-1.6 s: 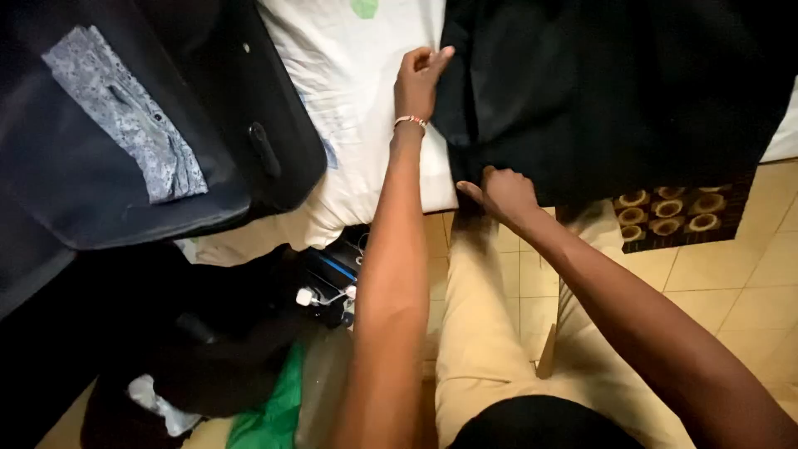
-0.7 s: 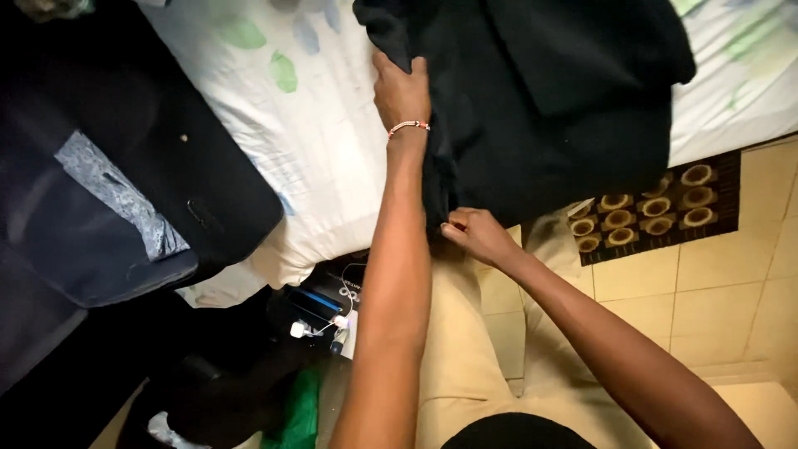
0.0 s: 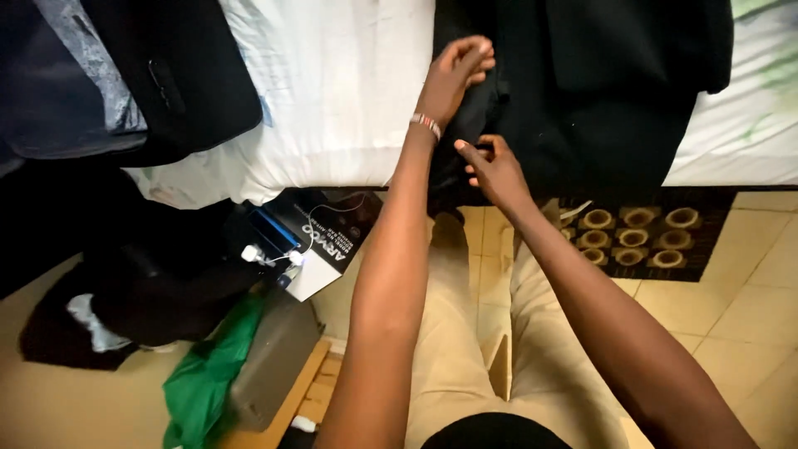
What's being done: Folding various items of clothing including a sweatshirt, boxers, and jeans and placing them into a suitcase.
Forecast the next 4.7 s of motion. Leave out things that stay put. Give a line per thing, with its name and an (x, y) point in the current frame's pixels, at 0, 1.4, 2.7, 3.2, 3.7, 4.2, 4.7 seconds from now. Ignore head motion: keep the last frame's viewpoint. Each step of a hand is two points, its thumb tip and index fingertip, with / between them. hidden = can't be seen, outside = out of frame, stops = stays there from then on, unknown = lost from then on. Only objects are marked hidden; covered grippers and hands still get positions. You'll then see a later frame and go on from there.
black zip-up sweatshirt: (567, 69) (550, 99) (551, 53) (484, 98) (522, 82) (530, 94) (528, 78)
left hand: (481, 48)/(482, 40) (481, 191)/(479, 180) (486, 128)/(472, 99) (480, 125)/(467, 88) (490, 189)/(482, 155) (475, 224)/(476, 193) (447, 153)/(457, 153)
right hand: (461, 143)/(480, 142) (503, 145)/(509, 147) (408, 51)/outside unknown

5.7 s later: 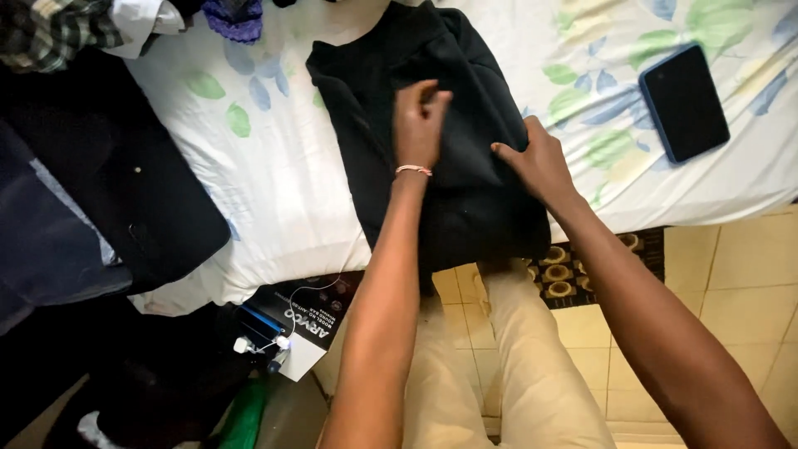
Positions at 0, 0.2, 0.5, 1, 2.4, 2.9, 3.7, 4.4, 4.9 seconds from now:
black zip-up sweatshirt: (443, 137) (421, 129) (404, 134) (416, 139) (430, 138) (436, 155) (439, 144) (418, 121) (413, 111)
left hand: (441, 92)/(426, 81) (471, 70)/(441, 60) (438, 83)/(417, 80) (431, 86)/(406, 91) (478, 204)/(481, 221) (494, 229)/(489, 234) (484, 246)/(476, 250) unknown
right hand: (492, 148)/(517, 136) (480, 160)/(503, 117) (436, 203)/(450, 155) (515, 246)/(521, 226) (485, 275)/(494, 255) (487, 287)/(490, 270) (467, 180)/(473, 143) (436, 160)/(443, 120) (436, 160)/(440, 120)

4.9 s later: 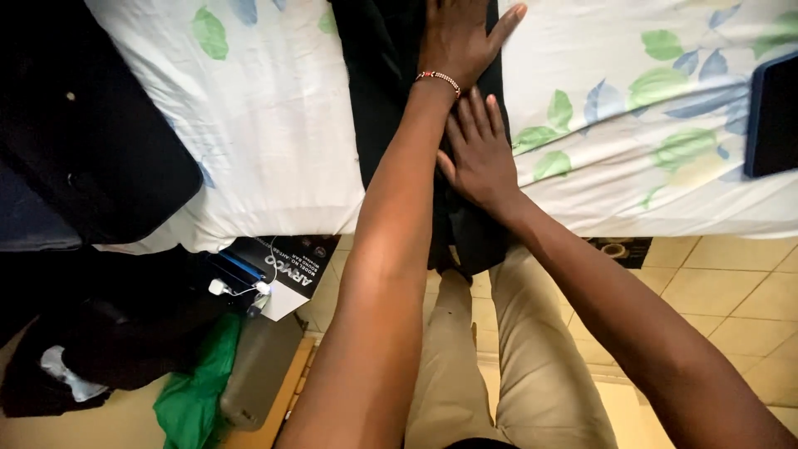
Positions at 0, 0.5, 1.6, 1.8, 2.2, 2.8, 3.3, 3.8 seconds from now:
black zip-up sweatshirt: (418, 87) (460, 96) (464, 148) (452, 142) (437, 137) (441, 146) (456, 163) (433, 196)
right hand: (436, 153)/(448, 105) (453, 217)/(455, 179) (502, 271)/(509, 267) (486, 271)/(499, 271) (484, 252)/(478, 252) (514, 267)/(517, 260) (498, 272)/(523, 256) (510, 281)/(500, 262)

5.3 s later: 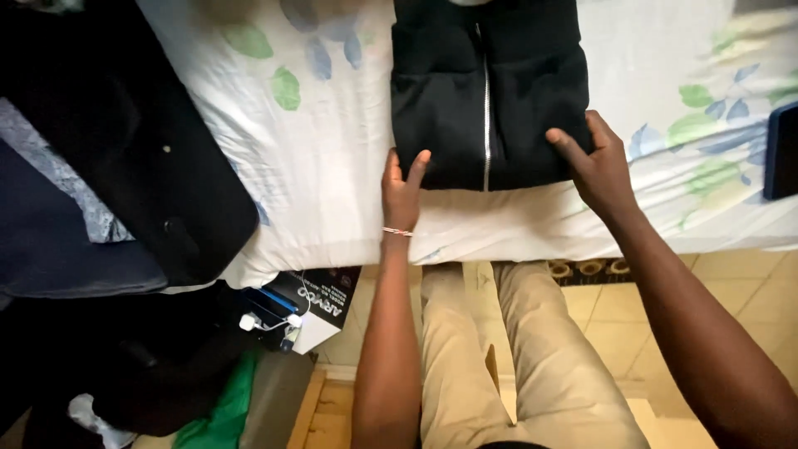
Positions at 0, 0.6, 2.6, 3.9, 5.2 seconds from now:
black zip-up sweatshirt: (489, 97) (450, 102) (444, 135) (494, 219) (468, 274)
left hand: (431, 154)/(420, 143) (411, 141)/(377, 103) (432, 195)/(423, 141) (447, 217)/(438, 216) (440, 256)/(427, 258)
right hand: (545, 140)/(559, 125) (511, 99)/(537, 49) unknown

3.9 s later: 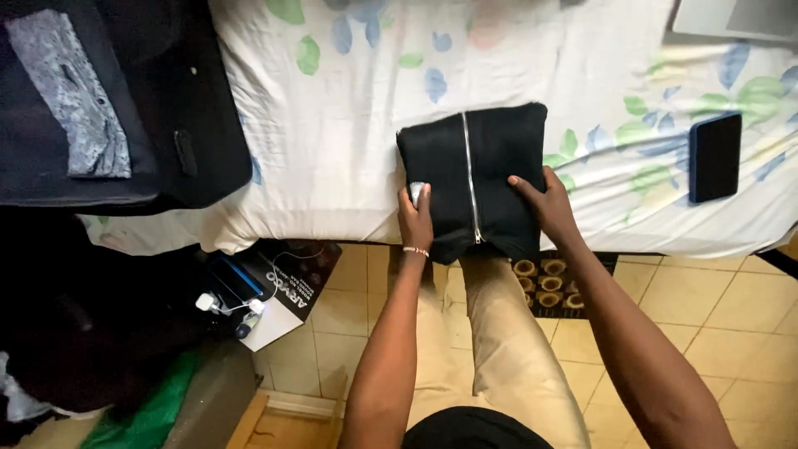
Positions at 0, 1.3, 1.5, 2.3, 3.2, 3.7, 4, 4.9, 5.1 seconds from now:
black zip-up sweatshirt: (474, 181) (446, 230) (440, 223) (384, 195) outside (26, 97) (44, 108) (33, 104) (33, 104)
left hand: (426, 186)/(417, 190) (414, 224)/(400, 230) (418, 228)/(400, 232) (326, 216)/(324, 214) outside outside (71, 144)/(46, 119) (81, 199)/(108, 198) (93, 219)/(116, 213)
right hand: (510, 180)/(520, 175) (486, 208)/(495, 205) (472, 201)/(482, 197) (478, 162)/(461, 160) (36, 131)/(36, 102) (128, 113)/(141, 115) (62, 98)/(99, 68) outside outside

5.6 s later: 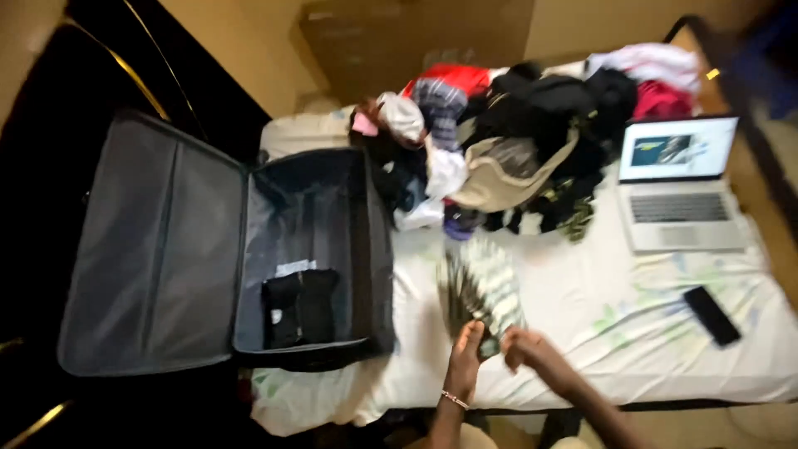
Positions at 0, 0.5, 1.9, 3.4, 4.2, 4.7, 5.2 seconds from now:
green plaid boxers: (480, 293) (578, 380) outside (602, 290) (601, 298) (676, 305) (648, 272)
left hand: (475, 324)/(479, 320) (591, 399)/(586, 381) outside (666, 428)/(659, 435) (577, 359)/(573, 352) (582, 350)/(576, 350) (581, 343)/(574, 335)
right hand: (512, 337)/(506, 347) (589, 406)/(593, 382) outside (679, 387)/(655, 370) (676, 320)/(682, 329) (736, 312)/(733, 325) (733, 299)/(739, 318)

